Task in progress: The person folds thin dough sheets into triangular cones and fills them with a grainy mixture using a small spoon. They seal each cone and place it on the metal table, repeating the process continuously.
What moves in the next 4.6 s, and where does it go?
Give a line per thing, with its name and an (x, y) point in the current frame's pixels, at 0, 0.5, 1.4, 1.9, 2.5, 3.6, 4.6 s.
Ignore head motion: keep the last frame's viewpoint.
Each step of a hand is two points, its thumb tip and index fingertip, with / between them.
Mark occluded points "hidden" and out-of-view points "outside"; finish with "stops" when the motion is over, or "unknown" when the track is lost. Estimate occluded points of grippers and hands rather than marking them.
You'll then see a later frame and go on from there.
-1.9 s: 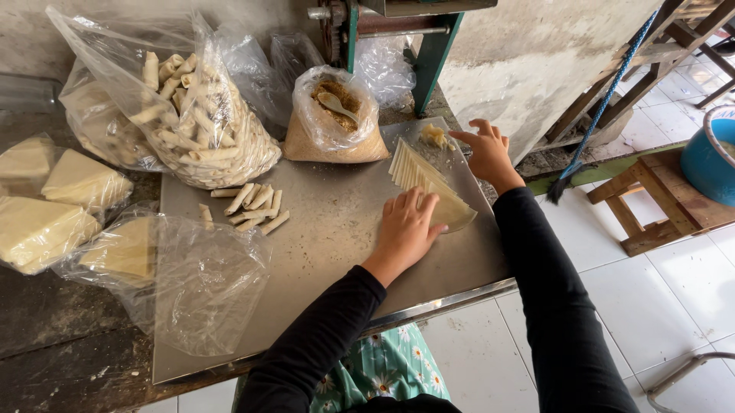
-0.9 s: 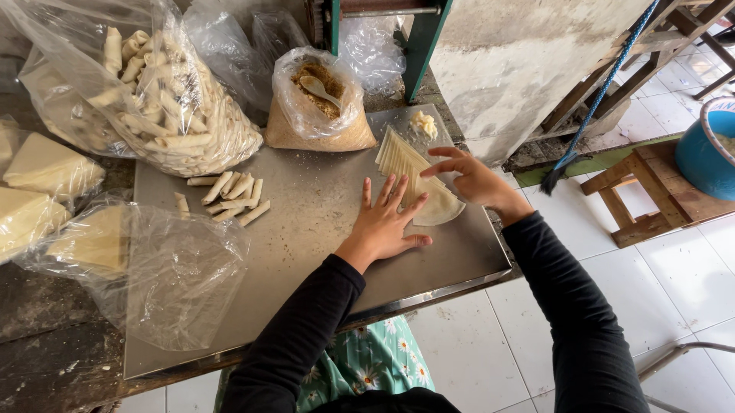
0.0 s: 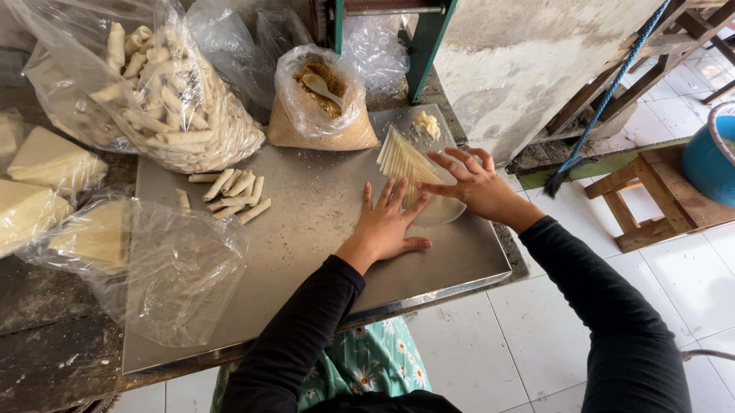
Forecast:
left hand: (432, 249)/(426, 196) (431, 248)/(426, 194) (433, 249)/(426, 195) (433, 247)/(427, 195) (432, 247)/(427, 194) (433, 249)/(426, 195) (418, 218)/(423, 201)
right hand: (456, 188)/(419, 189) (440, 167)/(407, 165) (467, 148)/(432, 136) (449, 170)/(410, 162) (443, 157)/(408, 163) (418, 132)/(398, 122) (484, 191)/(439, 175)

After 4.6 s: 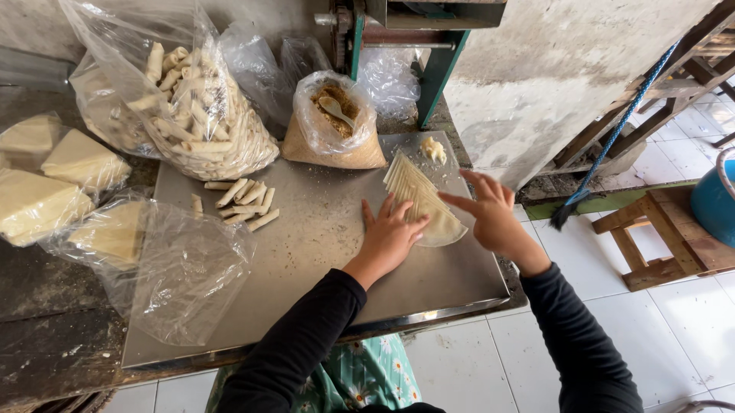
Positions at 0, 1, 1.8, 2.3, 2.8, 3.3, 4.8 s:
small pale spoon: (334, 109) (334, 109) (334, 109) (334, 109) (334, 109) (334, 109) (327, 94)
thin dough wrapper: (439, 217) (439, 217) (439, 217) (439, 217) (427, 211) (451, 182) (350, 219)
left hand: (421, 237)/(426, 220) (421, 235)/(408, 212) (418, 233)/(409, 215) (421, 240)/(417, 235) (415, 236)/(415, 231) (416, 229)/(416, 224) (337, 216)/(327, 214)
right hand: (486, 214)/(443, 196) (487, 246)/(444, 240) (489, 236)/(475, 222) (466, 244)/(459, 232) (428, 242)/(431, 233) (463, 170)/(463, 168) (338, 79)/(341, 78)

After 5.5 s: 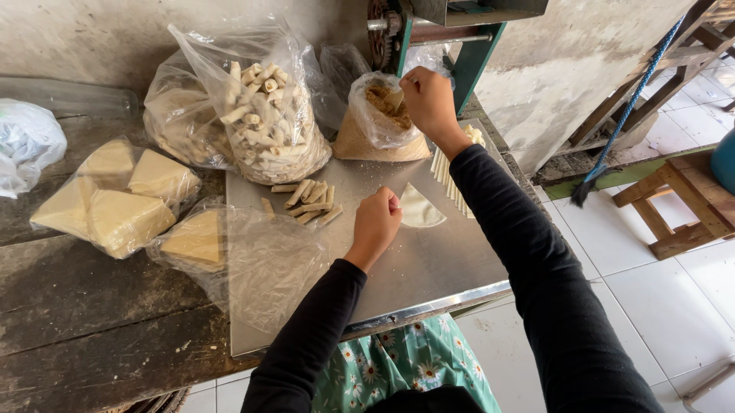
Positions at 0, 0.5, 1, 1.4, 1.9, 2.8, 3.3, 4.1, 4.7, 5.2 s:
small pale spoon: (399, 101) (406, 101) (423, 96) (431, 196) (424, 215) (393, 106) (388, 114) stops
left hand: (399, 208)/(395, 204) (395, 209)/(394, 204) (397, 211)/(393, 205) (396, 214)/(394, 204) (396, 213)/(393, 203) (396, 210)/(395, 204) (409, 210)/(401, 203) (412, 224)/(407, 219) (408, 209)/(407, 206) (398, 211)/(404, 212)
right hand: (405, 81)/(404, 84) (427, 85)/(421, 89) (462, 87)/(453, 90) (464, 185)/(454, 185) (449, 220)/(442, 216) (424, 104)/(418, 93) (443, 194)/(450, 184) (423, 221)/(421, 207) (416, 209)/(416, 210) (427, 211)/(424, 210)

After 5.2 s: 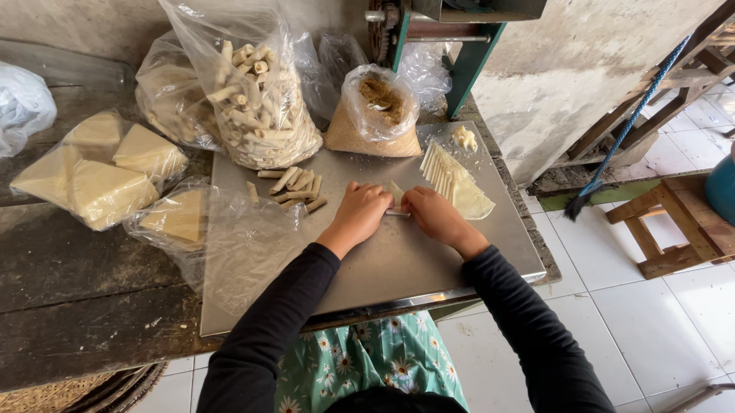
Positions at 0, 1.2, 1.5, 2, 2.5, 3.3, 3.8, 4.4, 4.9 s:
thin dough wrapper: (396, 204) (399, 199) (397, 198) (397, 204) (391, 194) (391, 185) (392, 184) (323, 177) hidden
left hand: (381, 205)/(387, 207) (392, 196)/(392, 197) (393, 199)/(389, 198) (392, 201)/(392, 201) (389, 194)/(385, 187) (387, 183)/(387, 182) (391, 185)/(388, 180) (321, 180)/(308, 187) (320, 167)/(310, 167)
right hand: (410, 208)/(407, 206) (405, 197)/(408, 195) (404, 200)/(406, 195) (406, 201)/(404, 198) (415, 199)/(400, 183) (418, 194)/(395, 178) (421, 195)/(398, 170) (452, 192)/(451, 184) (466, 221)/(470, 216)

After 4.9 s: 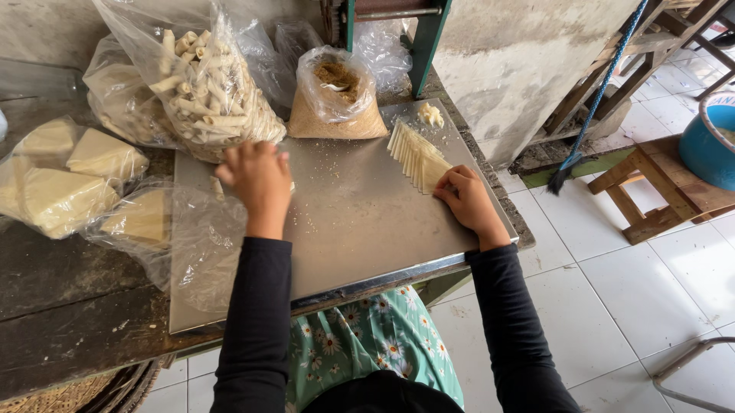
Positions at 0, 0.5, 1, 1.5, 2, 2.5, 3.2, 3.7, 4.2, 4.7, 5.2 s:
small pale spoon: (331, 87) (331, 87) (331, 87) (331, 87) (331, 87) (332, 64) (344, 69) (353, 75) (378, 70) (381, 179) (372, 193)
thin dough wrapper: (435, 174) (437, 171) (440, 167) (446, 142) (374, 179) (374, 179) (374, 179) (368, 182) (366, 185) stops
left hand: (283, 151)/(273, 152) (421, 187)/(423, 188) (427, 188)/(428, 182) (394, 184)/(395, 177) (351, 185)/(336, 180) (363, 188)/(350, 185) (352, 182)/(347, 179) (348, 184)/(345, 179) (343, 189)/(341, 182) stops
right hand: (435, 192)/(439, 186) (437, 194)/(439, 186) (450, 174)/(453, 173) (447, 116)/(446, 113) (369, 92)/(364, 76) (328, 57)/(330, 46) (351, 51)/(347, 57) (372, 53)/(363, 62) (412, 52)/(401, 57) (406, 161)/(396, 163) (381, 196)/(374, 188)

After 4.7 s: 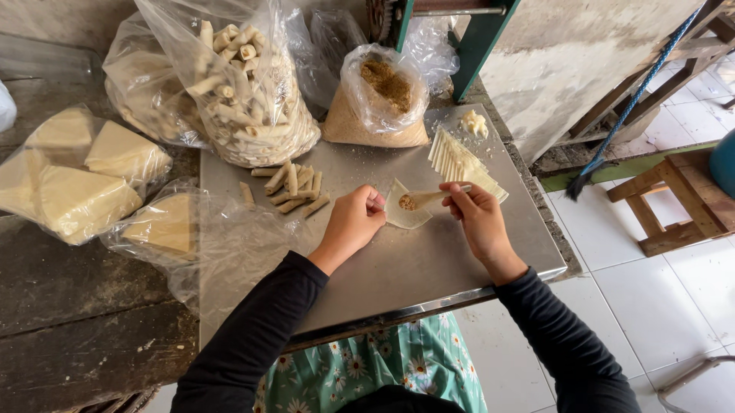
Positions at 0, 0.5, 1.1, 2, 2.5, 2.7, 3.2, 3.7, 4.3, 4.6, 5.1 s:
small pale spoon: (420, 200) (412, 217) (436, 201) (387, 98) stops
left hand: (384, 214)/(380, 205) (384, 214)/(380, 204) (384, 207)/(384, 204) (397, 216)/(393, 212) (400, 223)/(394, 219) (400, 222)/(396, 220) (400, 227)/(394, 224) (398, 216)/(395, 216) (394, 216)/(391, 219) (398, 215)/(392, 215) (387, 214)/(388, 214)
right hand: (455, 187)/(442, 188) (429, 226)/(422, 217) (458, 211)/(451, 202) (425, 207)/(432, 200) (426, 213)/(433, 211) (416, 217)/(422, 205) (409, 225)/(404, 215) (404, 220)/(408, 216) (406, 215)/(406, 214) (403, 216)/(413, 210) (402, 217)/(407, 214)

